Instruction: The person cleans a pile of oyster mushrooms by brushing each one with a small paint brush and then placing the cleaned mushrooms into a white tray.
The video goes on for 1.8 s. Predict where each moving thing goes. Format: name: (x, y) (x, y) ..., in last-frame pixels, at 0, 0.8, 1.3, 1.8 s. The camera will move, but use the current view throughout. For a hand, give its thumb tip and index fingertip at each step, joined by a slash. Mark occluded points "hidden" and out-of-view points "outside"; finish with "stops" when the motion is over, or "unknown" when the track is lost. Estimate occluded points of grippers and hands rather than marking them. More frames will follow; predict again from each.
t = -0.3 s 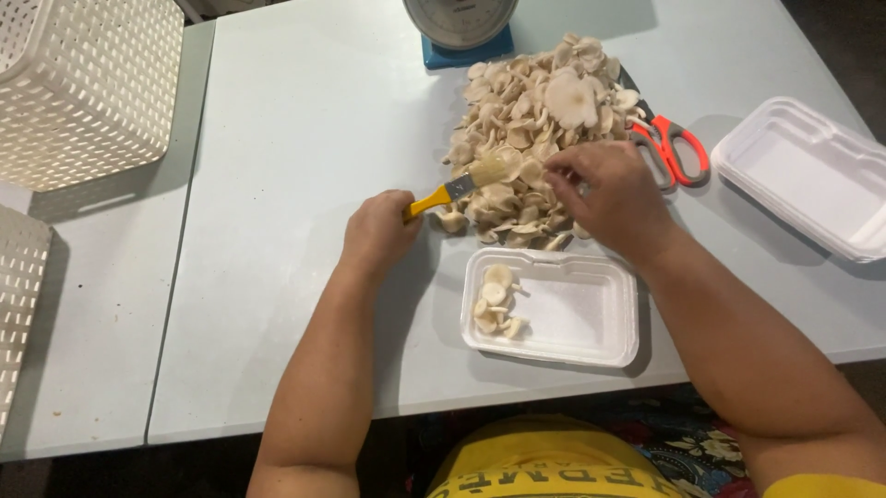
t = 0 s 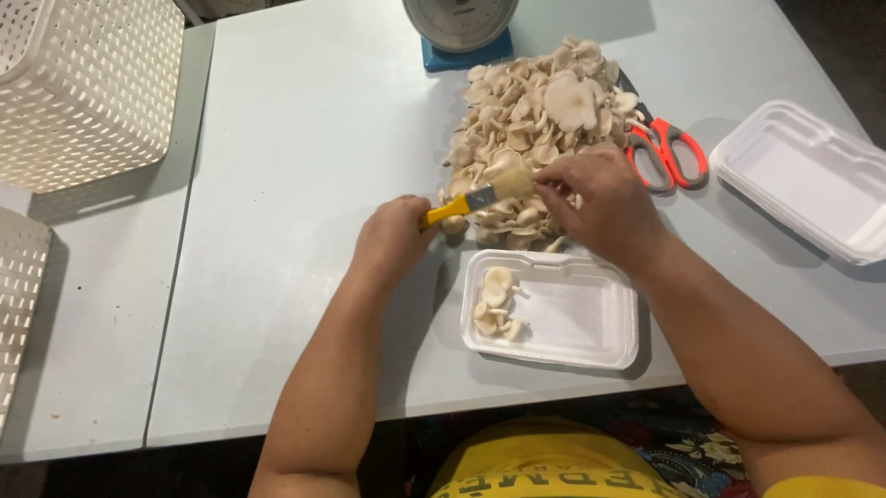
small paint brush with yellow handle: (475, 201) (429, 178) (318, 142) (365, 143)
small cream oyster mushroom: (523, 181) (538, 165) stops
left hand: (431, 227)/(429, 224) (394, 217)/(393, 216) (316, 191)/(314, 192) (390, 182)/(391, 197)
right hand: (534, 191)/(534, 179) (549, 176)/(553, 167) stops

